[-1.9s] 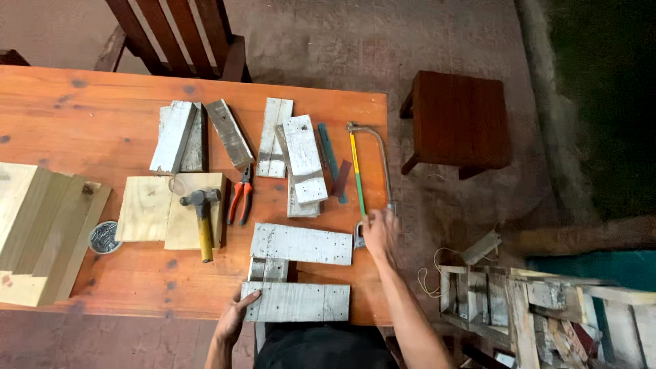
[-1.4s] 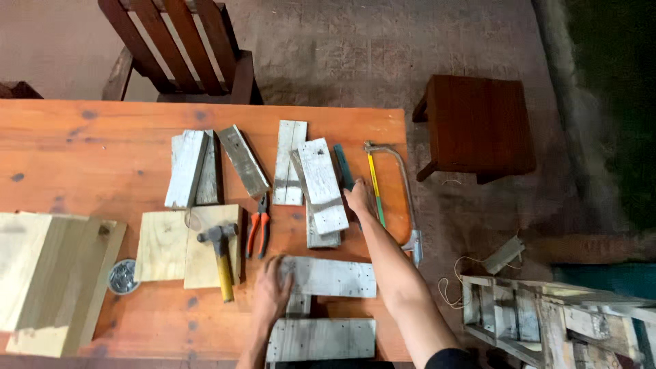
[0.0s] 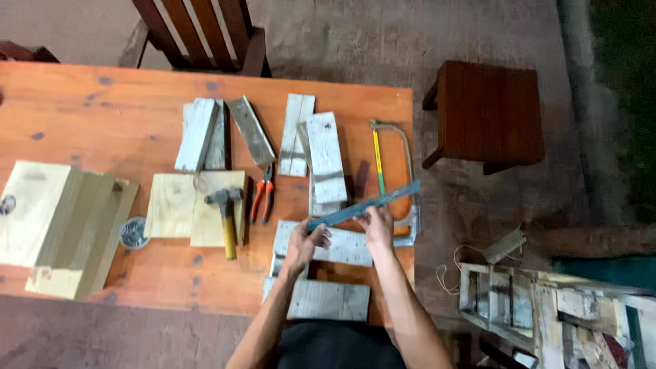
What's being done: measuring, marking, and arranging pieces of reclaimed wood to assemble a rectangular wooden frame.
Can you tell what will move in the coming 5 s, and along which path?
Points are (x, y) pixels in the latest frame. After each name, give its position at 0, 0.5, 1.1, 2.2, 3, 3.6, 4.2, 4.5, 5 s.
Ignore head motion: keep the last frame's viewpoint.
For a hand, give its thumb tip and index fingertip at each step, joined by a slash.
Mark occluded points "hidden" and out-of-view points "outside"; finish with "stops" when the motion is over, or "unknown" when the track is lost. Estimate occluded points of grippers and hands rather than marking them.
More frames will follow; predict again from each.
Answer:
blue ruler: (364, 206) (322, 264) (324, 258) stops
left hand: (322, 224)/(325, 223) (282, 251)/(273, 262) (282, 249)/(268, 261) (282, 252)/(272, 258) (282, 253)/(280, 249) (335, 265)/(337, 258) (342, 262)/(339, 257) stops
right hand: (366, 208)/(367, 208) (369, 262)/(371, 265) (369, 263)/(371, 266) (373, 260)/(373, 258) (372, 259)/(373, 259) (376, 262)/(374, 263) (400, 258)/(396, 254) (396, 240)/(388, 246) (374, 249)/(379, 247)

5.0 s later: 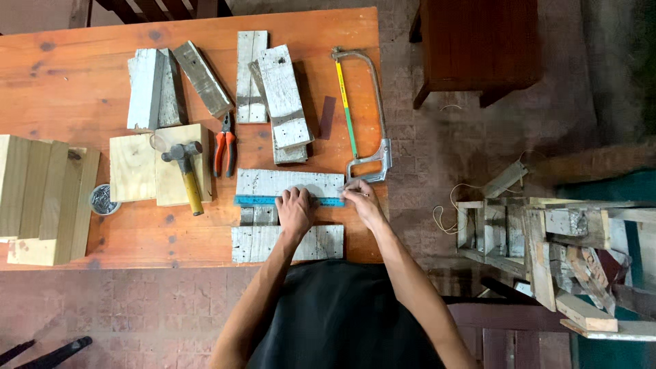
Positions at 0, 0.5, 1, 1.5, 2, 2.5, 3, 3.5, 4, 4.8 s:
blue ruler: (289, 201) (289, 201) (289, 201) (289, 202) (293, 195) (299, 186) (326, 177) (331, 179) stops
left hand: (314, 207)/(306, 201) (314, 206)/(307, 201) (314, 206)/(306, 201) (311, 207)/(305, 201) (311, 210)/(314, 207) (307, 199)/(301, 185) (330, 201)/(335, 175) (328, 203)/(331, 171) stops
right hand: (340, 190)/(345, 188) (343, 198)/(345, 193) (341, 196)/(345, 193) (342, 196)/(346, 193) (354, 200)/(351, 198) (336, 227)/(342, 214) (322, 227)/(338, 218) (328, 230)/(334, 222) (328, 227)/(335, 220) (359, 184)/(353, 190)

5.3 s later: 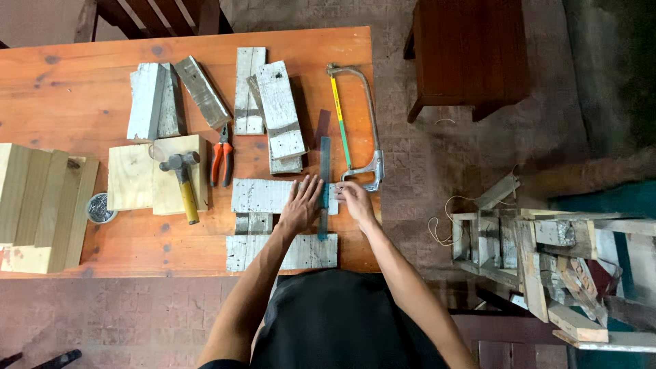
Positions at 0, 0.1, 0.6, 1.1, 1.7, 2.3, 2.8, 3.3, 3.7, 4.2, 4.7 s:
blue ruler: (324, 189) (324, 188) (324, 188) (322, 189) (311, 187) (312, 185) (307, 182) (303, 178) (301, 209) (285, 256) (284, 259)
left hand: (322, 212)/(322, 181) (321, 212)/(322, 181) (323, 213)/(321, 181) (325, 212)/(322, 181) (312, 212)/(319, 187) (304, 201)/(307, 186) (296, 193)/(294, 186) (291, 194)/(289, 186) (312, 220)/(308, 219) (238, 249)/(228, 249) (228, 264)/(222, 261)
right hand: (343, 187)/(337, 183) (341, 189)/(336, 183) (336, 191)/(331, 184) (337, 220)/(331, 215) (349, 228)/(346, 225) (350, 241)/(345, 230) (349, 234)/(352, 226) (349, 233)/(352, 227) (338, 228)/(340, 225) (336, 255)/(331, 250) (328, 257)/(339, 249)

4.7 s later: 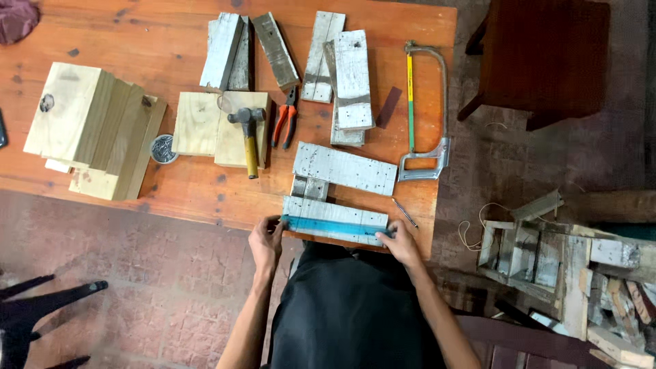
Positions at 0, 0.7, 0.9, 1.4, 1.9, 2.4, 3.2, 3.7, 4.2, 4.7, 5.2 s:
blue ruler: (335, 228) (333, 234) (333, 235) stops
pencil: (405, 212) (405, 212) (405, 212) (405, 212) (403, 212) (403, 238) (395, 234) stops
left hand: (286, 221)/(280, 217) (283, 231)/(280, 229) (281, 232)/(279, 233) (284, 230)/(280, 228) stops
right hand: (376, 233)/(386, 229) (373, 243)/(389, 240) (373, 245)/(389, 243) (372, 246)/(387, 244) (402, 212)/(414, 209) (400, 230)/(397, 225) (379, 237)/(381, 233) stops

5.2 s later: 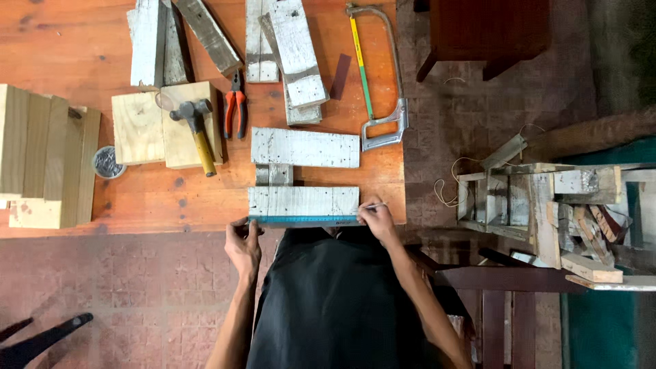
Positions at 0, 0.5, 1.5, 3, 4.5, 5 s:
blue ruler: (304, 220) (340, 189) (350, 186) (349, 186) (240, 168) (237, 177)
pencil: (372, 206) (360, 207) (372, 194) (362, 192) (367, 177) (369, 175)
left hand: (253, 222)/(246, 220) (324, 144)/(323, 140) (345, 221)/(347, 179) (343, 221)/(344, 178) (239, 184)/(231, 158) (242, 173)/(240, 155)
right hand: (358, 212)/(359, 208) (351, 208)/(352, 206) (364, 194)/(363, 198) (356, 191)/(360, 188) (362, 185)/(369, 180) (360, 174)/(369, 176)

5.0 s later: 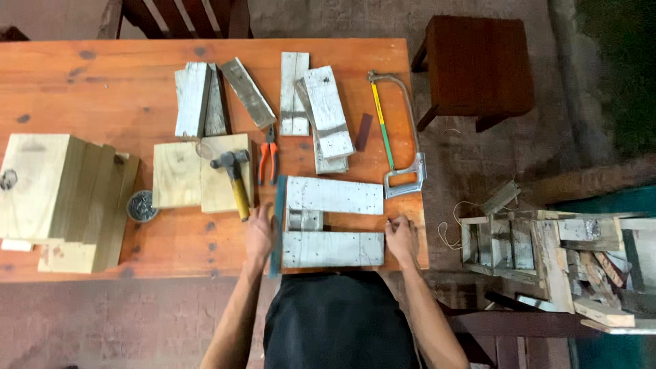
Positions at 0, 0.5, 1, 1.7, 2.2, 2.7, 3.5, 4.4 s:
blue ruler: (278, 225) (283, 210) stops
pencil: (391, 222) (390, 236) hidden hidden hidden hidden hidden hidden
U-shaped frame of white planks: (333, 222) (332, 222) (338, 219) (355, 195) (343, 202) (296, 194) (301, 210) (336, 207)
yellow-handled hammer: (236, 182) (236, 182) (236, 182) (236, 182) (236, 182) (235, 187) (176, 182) (166, 181)
left hand: (275, 220)/(274, 203) (326, 215)/(327, 176) (329, 216)/(324, 177) (345, 201)/(312, 191) (312, 201)/(314, 201) (245, 208)/(254, 213) (192, 192)/(179, 191) (267, 196)/(268, 189)
right hand: (386, 223)/(393, 224) (405, 189)/(405, 198) (400, 201)/(399, 210) (371, 224)/(387, 212) (376, 210)/(397, 189) (321, 169)/(335, 177) (320, 183)/(340, 189) (365, 184)/(377, 190)

